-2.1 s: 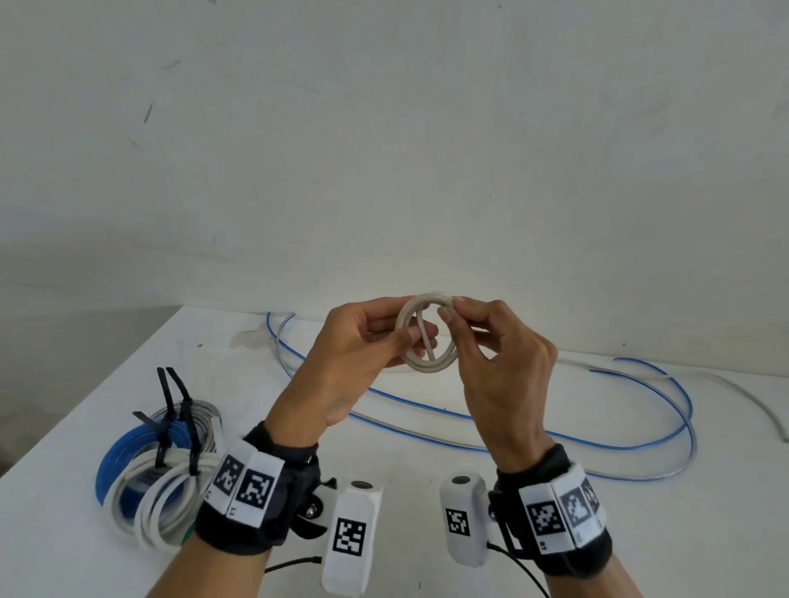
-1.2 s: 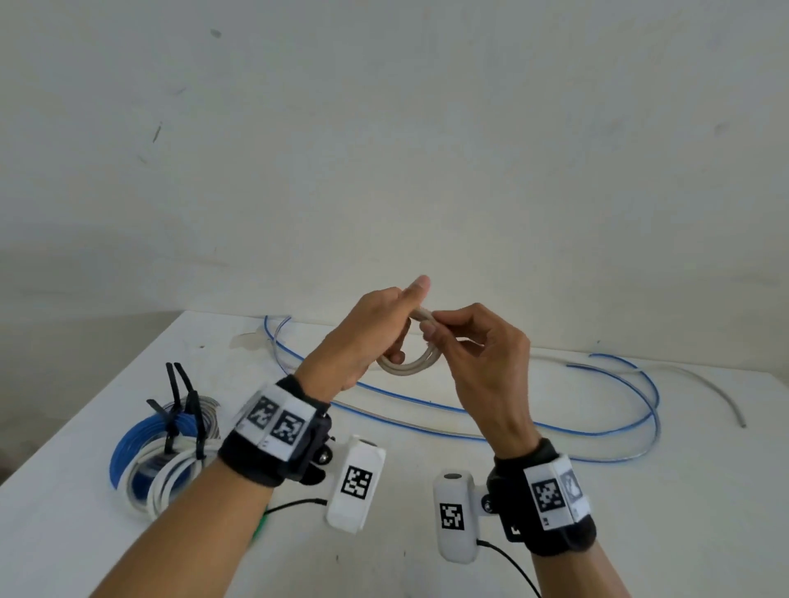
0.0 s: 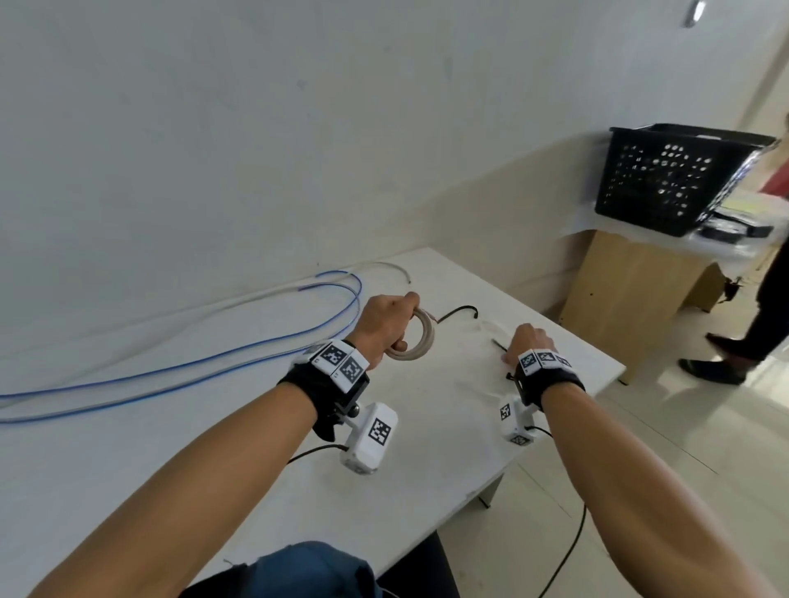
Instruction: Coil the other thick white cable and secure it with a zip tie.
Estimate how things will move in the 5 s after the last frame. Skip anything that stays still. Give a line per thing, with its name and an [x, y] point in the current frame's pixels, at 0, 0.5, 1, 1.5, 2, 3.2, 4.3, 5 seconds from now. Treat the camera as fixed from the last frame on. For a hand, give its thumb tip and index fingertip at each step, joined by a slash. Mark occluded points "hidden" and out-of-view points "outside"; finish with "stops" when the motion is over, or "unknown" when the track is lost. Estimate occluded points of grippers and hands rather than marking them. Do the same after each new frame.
thick white cable coil: [412, 334] [295, 314] [149, 330] [100, 337] [81, 317] [102, 318] [165, 338] [116, 329]
black zip tie: [503, 349] [327, 260] [139, 286] [56, 305] [50, 295] [87, 296] [159, 280] [101, 271]
left hand: [413, 304]/[407, 318] [287, 283]/[287, 301] [129, 312]/[143, 315] [77, 314]/[99, 312] [71, 288]/[89, 287] [113, 292]/[121, 295] [178, 306]/[171, 322] [120, 284]/[131, 297]
right hand: [509, 355]/[521, 348] [334, 256]/[328, 259] [178, 282]/[163, 287] [108, 313]/[108, 316] [110, 293]/[102, 312] [130, 287]/[127, 287] [197, 255]/[194, 258] [136, 273]/[122, 275]

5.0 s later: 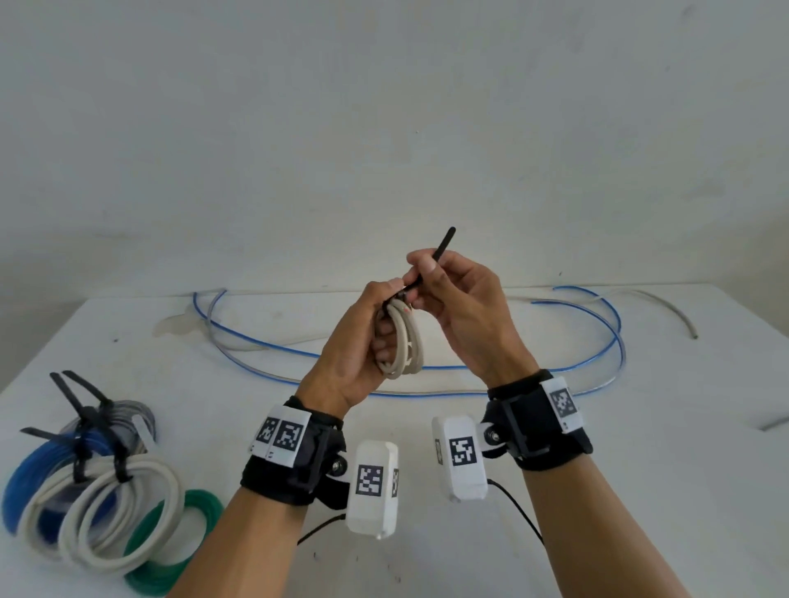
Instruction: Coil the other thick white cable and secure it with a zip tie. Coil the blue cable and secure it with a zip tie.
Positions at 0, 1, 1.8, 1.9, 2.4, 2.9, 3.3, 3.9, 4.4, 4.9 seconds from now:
thick white cable coil: [402, 338] [412, 330] [207, 504] [221, 501] [253, 507] stops
black zip tie: [427, 266] [428, 262] [183, 456] [199, 455] [215, 427] [215, 427] [215, 427] [215, 427] [215, 427] hidden
blue cable: [419, 395] [419, 395] [419, 395] [419, 395] [419, 395] [399, 352] [426, 256] [415, 210] [392, 233] [389, 245]
left hand: [412, 275]/[419, 295] [398, 307]/[401, 315] [205, 526]/[180, 475] [219, 520]/[184, 465] [314, 430]/[306, 419] [395, 355]/[390, 348] [366, 282]/[358, 305] [360, 209]/[366, 238] [366, 251]/[377, 268] [324, 245]/[334, 239]
right hand: [427, 262]/[410, 260] [418, 252]/[414, 267] [232, 489]/[243, 467] [243, 489]/[258, 470] [332, 401]/[343, 376] [407, 356]/[405, 364] [506, 247]/[491, 249] [496, 239]/[481, 232] [434, 247]/[450, 241] [394, 267]/[378, 259]

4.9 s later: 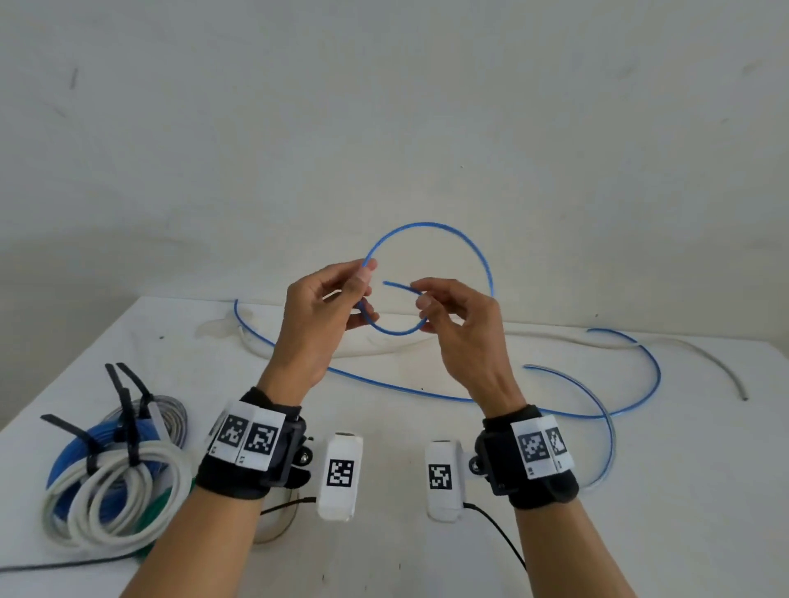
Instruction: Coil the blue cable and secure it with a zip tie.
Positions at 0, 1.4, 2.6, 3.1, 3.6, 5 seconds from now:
blue cable: [425, 274] [392, 306] [372, 267] [383, 334] [380, 342] [358, 286]
left hand: [364, 269]/[373, 264] [373, 289]/[377, 292] [347, 256]/[352, 260] [365, 256]/[383, 275] [389, 276]/[377, 325] [328, 246]/[339, 281]
right hand: [428, 295]/[414, 286] [425, 283]/[422, 284] [402, 291]/[406, 284] [406, 313]/[404, 309] [398, 308]/[393, 306] [387, 293]/[390, 288]

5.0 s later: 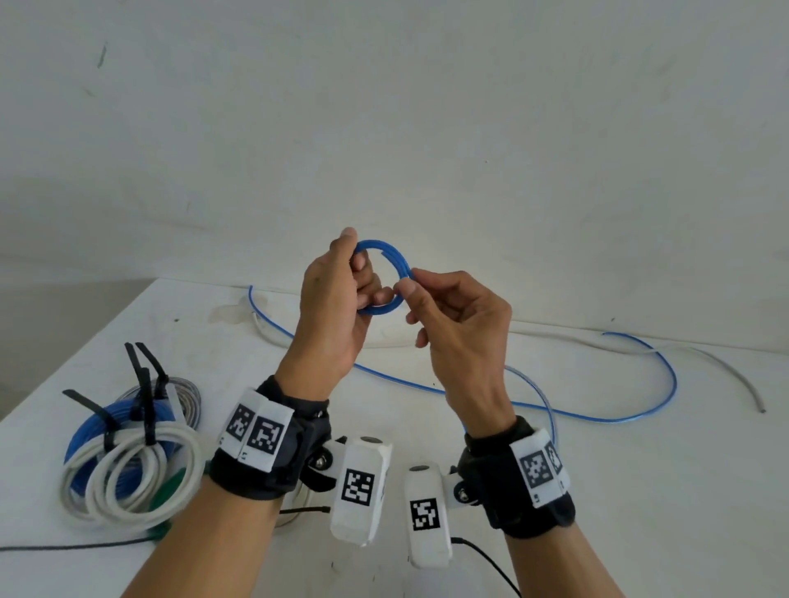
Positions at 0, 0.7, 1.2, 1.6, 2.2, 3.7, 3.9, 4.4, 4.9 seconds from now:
blue cable: [381, 277] [418, 312] [407, 275] [426, 289] [421, 264] [392, 320] [393, 320] [374, 273] [398, 313]
left hand: [351, 235]/[362, 271] [409, 279]/[412, 313] [384, 244]/[399, 271] [409, 300]/[412, 289] [396, 274]/[403, 268] [402, 259]/[395, 295] [403, 261]/[409, 307] [356, 222]/[350, 261] [399, 264]/[389, 306]
right hand: [410, 286]/[412, 281] [438, 288]/[438, 280] [431, 277]/[439, 268] [454, 278]/[459, 272] [450, 275]/[459, 243] [417, 302]/[413, 291] [415, 299]/[408, 285] [408, 281]/[414, 272] [423, 288]/[417, 277]

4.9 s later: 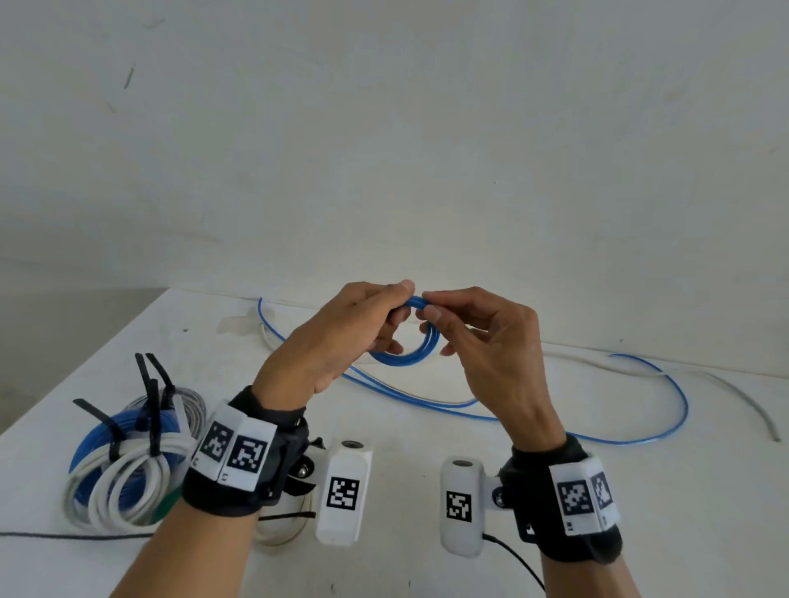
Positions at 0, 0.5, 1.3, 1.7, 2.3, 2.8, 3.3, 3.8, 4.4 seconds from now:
blue cable: [406, 330] [396, 286] [417, 324] [427, 321] [416, 290] [414, 346] [395, 316] [416, 324] [389, 293]
left hand: [407, 282]/[397, 324] [371, 248]/[379, 279] [402, 302]/[408, 298] [411, 319]/[415, 303] [397, 285]/[399, 274] [416, 286]/[416, 325] [387, 258]/[380, 303] [388, 278]/[418, 309] [372, 243]/[375, 281]
right hand: [431, 307]/[426, 296] [428, 297]/[433, 282] [457, 304]/[456, 300] [458, 303]/[461, 297] [461, 291]/[454, 284] [435, 319]/[426, 312] [440, 296]/[430, 283] [441, 298]/[438, 292] [429, 294]/[429, 273]

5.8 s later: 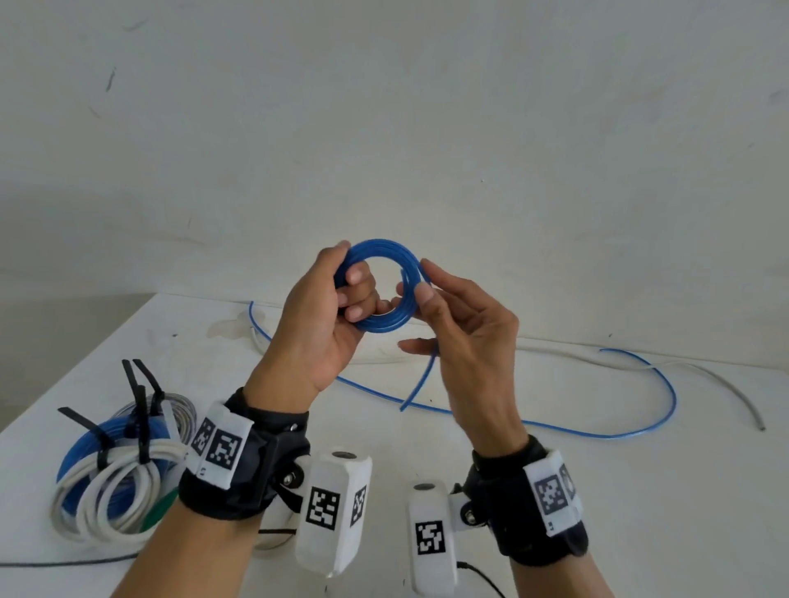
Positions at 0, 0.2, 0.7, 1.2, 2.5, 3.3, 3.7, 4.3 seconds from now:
blue cable: [378, 285] [388, 288] [402, 307] [402, 286] [397, 298] [387, 343] [383, 319] [435, 369]
left hand: [349, 246]/[352, 281] [357, 253]/[372, 282] [390, 292]/[398, 290] [382, 273]/[395, 274] [381, 282]/[386, 270] [396, 276]/[391, 327] [374, 261]/[378, 303] [460, 296]/[452, 354]
right hand: [424, 289]/[423, 265] [428, 291]/[430, 265] [442, 291]/[452, 287] [448, 283]/[452, 276] [443, 287]/[446, 285] [413, 316]/[415, 304] [422, 297]/[421, 292] [469, 351]/[481, 343]

